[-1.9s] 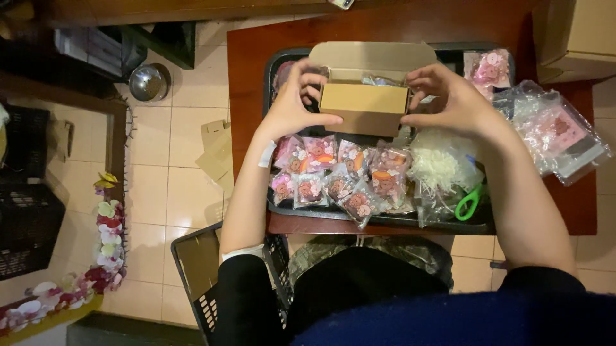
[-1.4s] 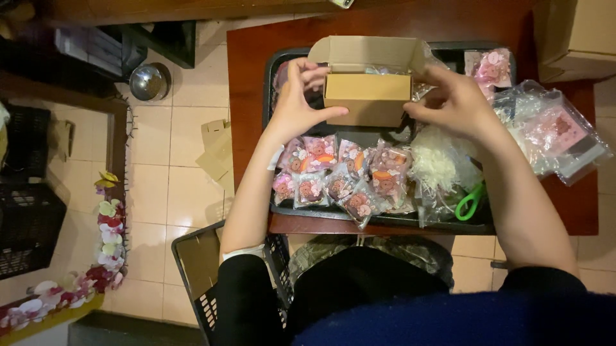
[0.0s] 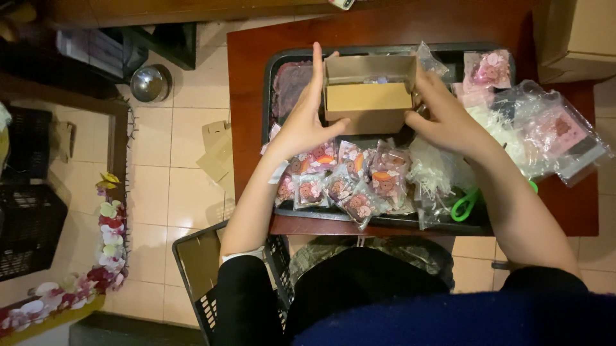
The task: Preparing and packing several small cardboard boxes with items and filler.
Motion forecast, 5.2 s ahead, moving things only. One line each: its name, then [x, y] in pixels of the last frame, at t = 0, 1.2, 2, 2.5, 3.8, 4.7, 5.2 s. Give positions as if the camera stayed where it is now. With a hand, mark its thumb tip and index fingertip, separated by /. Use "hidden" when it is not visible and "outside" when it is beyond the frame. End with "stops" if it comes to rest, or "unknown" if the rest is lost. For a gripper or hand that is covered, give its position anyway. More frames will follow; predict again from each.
left hand: [348, 120]/[314, 44] [347, 116]/[315, 46] [347, 122]/[325, 55] [342, 116]/[314, 51] [325, 91]/[322, 64] [342, 113]/[316, 43] [342, 110]/[330, 80]
right hand: [407, 117]/[409, 55] [404, 115]/[414, 54] [405, 114]/[408, 55] [403, 115]/[411, 54] [409, 110]/[412, 61] [409, 110]/[412, 61] [406, 108]/[404, 68]

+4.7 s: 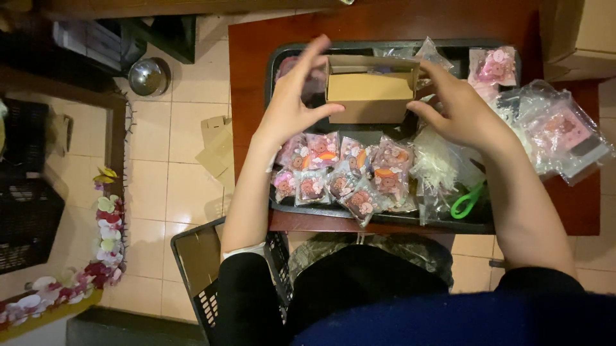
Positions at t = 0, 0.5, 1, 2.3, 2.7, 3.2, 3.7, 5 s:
small cardboard mailer box: [371, 89] [371, 93] [368, 102] outside outside [455, 6] outside [475, 1]
clear packet of pink charms: [292, 154] [292, 154] [292, 154] [292, 154] [292, 154] [290, 147] [295, 112] [297, 115]
clear packet of pink and orange charms: [322, 150] [322, 150] [322, 150] [322, 150] [322, 150] [331, 151] [339, 117] [338, 118]
clear packet with bear and carrot charms: [356, 155] [356, 155] [356, 155] [356, 155] [356, 155] [361, 158] [368, 130] [370, 132]
clear packet of bright pink charms: [284, 184] [284, 184] [284, 184] [284, 184] [284, 184] [283, 169] [282, 156] hidden
clear packet of bear charms: [312, 187] [312, 187] [312, 187] [312, 187] [312, 187] [320, 189] [323, 161] [322, 171]
clear packet of bear charms: [342, 182] [342, 182] [342, 182] [342, 182] [342, 182] [344, 185] [346, 154] [344, 157]
left hand: [343, 111]/[318, 41] [343, 109]/[331, 78] [337, 122]/[351, 96] [320, 84]/[311, 63] [313, 96]/[301, 64] [350, 204]/[328, 141] [348, 167]/[334, 107] [335, 154]/[314, 110]
right hand: [411, 109]/[413, 60] [407, 107]/[405, 67] [399, 123]/[384, 99] [490, 42]/[481, 3] [471, 19]/outside [458, 12]/outside [450, 27]/outside [405, 78]/[409, 43]

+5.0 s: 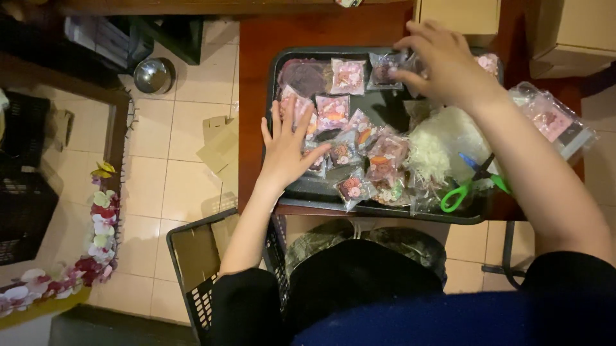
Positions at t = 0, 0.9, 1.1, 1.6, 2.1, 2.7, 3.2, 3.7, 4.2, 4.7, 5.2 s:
large folding cardboard carton: [218, 154] [218, 154] [218, 154] [224, 163] [220, 161] [145, 94] [347, 22] [338, 35] [348, 50] [364, 58] [456, 33]
clear packet of pink charms: [294, 108] hidden hidden [278, 107] stops
clear packet with bear and carrot charms: [362, 129] hidden hidden hidden hidden hidden hidden hidden hidden hidden [340, 125]
clear packet of bear charms: [316, 161] [300, 162] [300, 162] [300, 162] [300, 162] [300, 162] [300, 162] hidden hidden hidden hidden
clear packet of bear charms: [342, 152] [342, 152] [342, 152] [342, 152] [342, 152] [342, 152] [342, 152] [342, 152] [342, 152] [342, 152] [325, 152]
clear packet of bear and flower charms: [352, 188] [352, 188] [352, 188] [352, 188] [352, 188] [352, 188] [352, 188] [352, 188] [352, 188] [352, 188] [336, 183]
left hand: [328, 148]/[310, 106] [171, 204]/[162, 198] [197, 210]/[191, 208] [243, 190]/[231, 192] [231, 188]/[230, 189] [124, 139]/[113, 132] [254, 66]/[215, 32] [295, 92]/[241, 59] [321, 115]/[269, 59] [330, 118]/[280, 59] [344, 213]/[346, 138]
right hand: [396, 78]/[400, 46] [220, 150]/[202, 129] [198, 151]/[183, 133] [190, 135]/[189, 133] [213, 130]/[213, 127] unknown

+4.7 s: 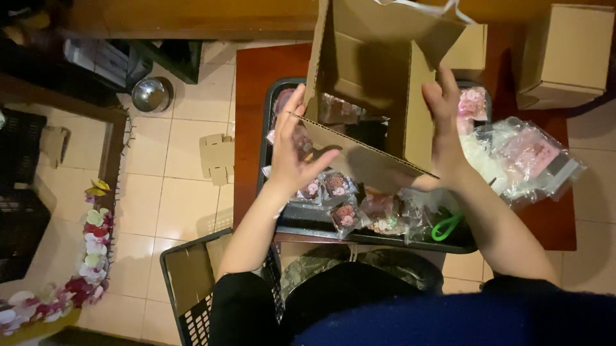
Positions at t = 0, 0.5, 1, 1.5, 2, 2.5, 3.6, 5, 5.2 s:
large folding cardboard carton: [373, 96] [457, 71] [447, 73] [424, 87] [413, 93] [332, 143] [321, 179] stops
strip of used tape: [428, 9] [428, 9] [428, 9] [428, 9] [428, 9] [428, 9] [428, 9] [279, 103] [277, 98]
clear packet of pink charms: [287, 136] [287, 136] [280, 101] [283, 101] [287, 89] hidden [288, 94] stops
clear packet of pink and orange charms: [326, 142] [326, 142] [313, 96] hidden hidden hidden [321, 93] stops
clear packet with bear and carrot charms: hidden [347, 153] [337, 110] hidden hidden hidden hidden hidden hidden
clear packet of brown and orange charms: [379, 206] [379, 206] [375, 167] hidden hidden hidden hidden hidden hidden
clear packet of bright pink charms: [308, 189] [308, 189] [308, 189] [285, 163] hidden hidden hidden hidden hidden
clear packet of bear and flower charms: [346, 216] [343, 210] [345, 159] [338, 164] hidden hidden hidden hidden hidden
left hand: [339, 150]/[294, 98] [352, 240]/[354, 166] [352, 175]/[356, 126] [308, 176]/[288, 130] [345, 154]/[318, 105] [282, 215]/[239, 134] [286, 222]/[268, 169] [288, 234]/[273, 168] [288, 232]/[272, 169]
right hand: [394, 177]/[433, 85] [439, 150]/[438, 100] [454, 143]/[446, 98] [460, 136]/[445, 97] [449, 146]/[429, 100] [393, 143]/[390, 112] [388, 201]/[371, 135] [309, 116]/[322, 113] [314, 108]/[317, 101]

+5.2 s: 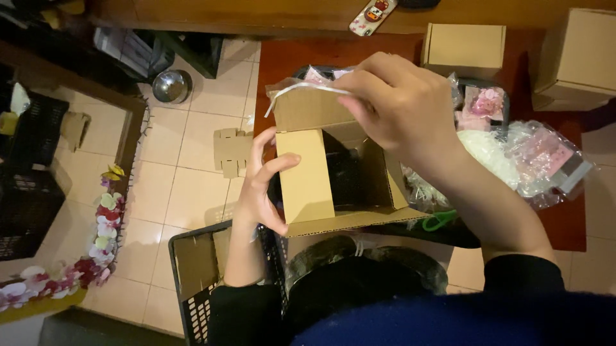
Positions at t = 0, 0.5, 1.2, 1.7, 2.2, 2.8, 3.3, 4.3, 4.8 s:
large folding cardboard carton: [337, 170] [348, 169] [333, 159] [281, 159] [309, 162] [329, 162] [330, 157] [347, 160] [338, 151]
strip of used tape: [306, 88] [321, 88] [277, 78] hidden hidden hidden hidden hidden hidden
left hand: [304, 223]/[294, 158] [304, 227]/[302, 157] [303, 216]/[285, 158] [273, 217]/[246, 161] [294, 207]/[267, 161] [307, 222]/[287, 161] [290, 206]/[273, 147] [278, 158]/[289, 150] [289, 144]/[290, 133]
right hand: [344, 98]/[348, 91] [362, 71]/[365, 73] [306, 55]/[301, 49] [404, 102]/[404, 96] [395, 130]/[395, 114] [415, 211]/[354, 147] [380, 191]/[351, 156] [392, 195]/[365, 166] [398, 182]/[360, 157]

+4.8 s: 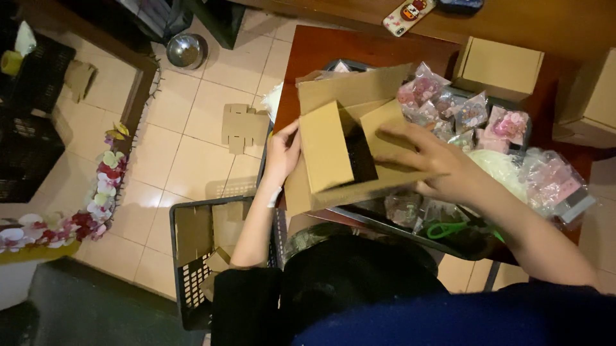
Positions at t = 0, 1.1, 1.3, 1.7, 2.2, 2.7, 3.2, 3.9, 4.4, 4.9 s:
large folding cardboard carton: [353, 144] [348, 150] [352, 150] [354, 147] [352, 140] [364, 142] [364, 153] [347, 153] [327, 190] [327, 190]
left hand: [303, 130]/[304, 119] [331, 167]/[316, 134] [336, 165]/[293, 118] [334, 165]/[332, 144] [355, 171]/[346, 141] [362, 185]/[361, 138] [341, 185]/[335, 134] [276, 164]/[273, 142] [256, 159]/[251, 150] [268, 164]/[265, 158]
right hand: [412, 184]/[378, 154] [386, 177]/[387, 132] [397, 143]/[426, 89] [365, 164]/[365, 138] [365, 170]/[365, 136] [370, 172]/[375, 134] [364, 188]/[379, 142] [367, 158]/[382, 113] [374, 103]/[394, 106] [250, 114]/[242, 104]

